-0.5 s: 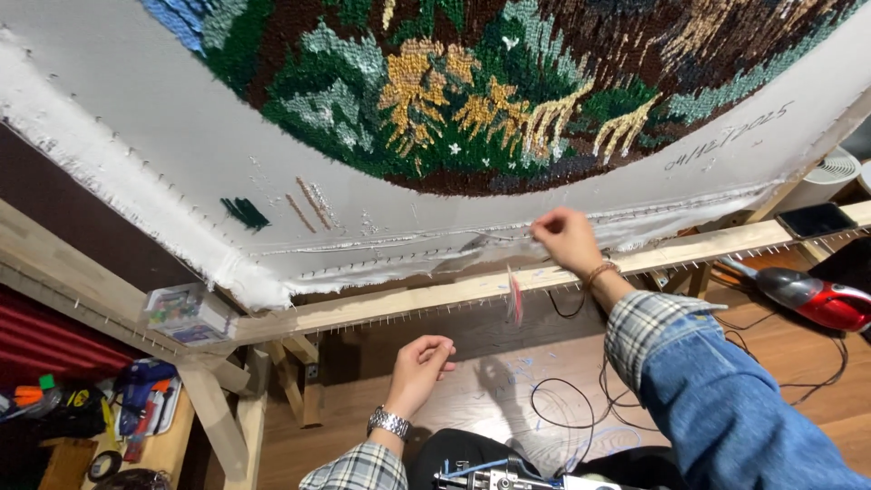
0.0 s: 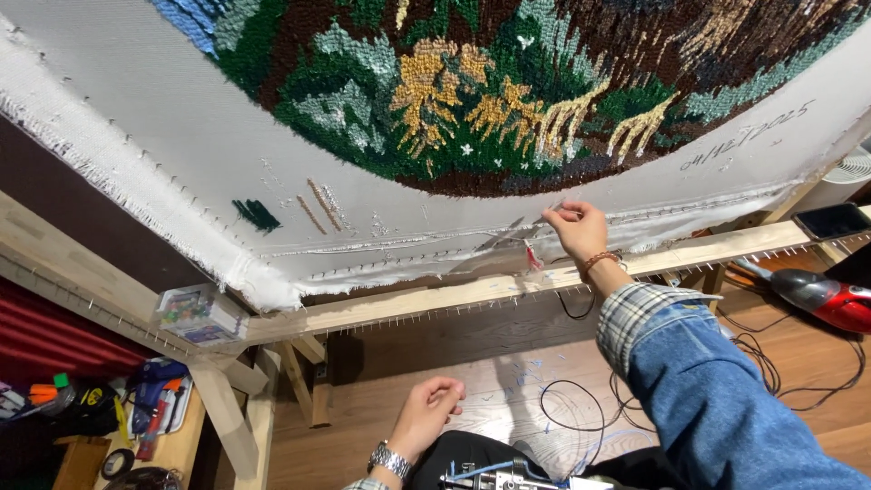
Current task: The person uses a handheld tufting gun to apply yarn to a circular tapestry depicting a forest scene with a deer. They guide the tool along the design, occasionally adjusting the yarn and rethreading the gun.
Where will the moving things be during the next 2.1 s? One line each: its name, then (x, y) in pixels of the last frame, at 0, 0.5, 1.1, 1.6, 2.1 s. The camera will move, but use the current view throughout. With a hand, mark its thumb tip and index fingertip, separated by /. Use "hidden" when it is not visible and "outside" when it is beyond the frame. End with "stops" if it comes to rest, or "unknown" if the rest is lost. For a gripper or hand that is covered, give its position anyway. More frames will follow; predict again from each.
metal tufting gun: (531, 482) outside outside (711, 429) (846, 395)
left hand: (461, 388)/(465, 389) outside/(471, 451) outside/(498, 449) (570, 385)/(558, 346) (671, 302)/(644, 288)
right hand: (544, 213)/(557, 208) (616, 375)/(617, 377) outside/(677, 477) outside/(804, 459) outside

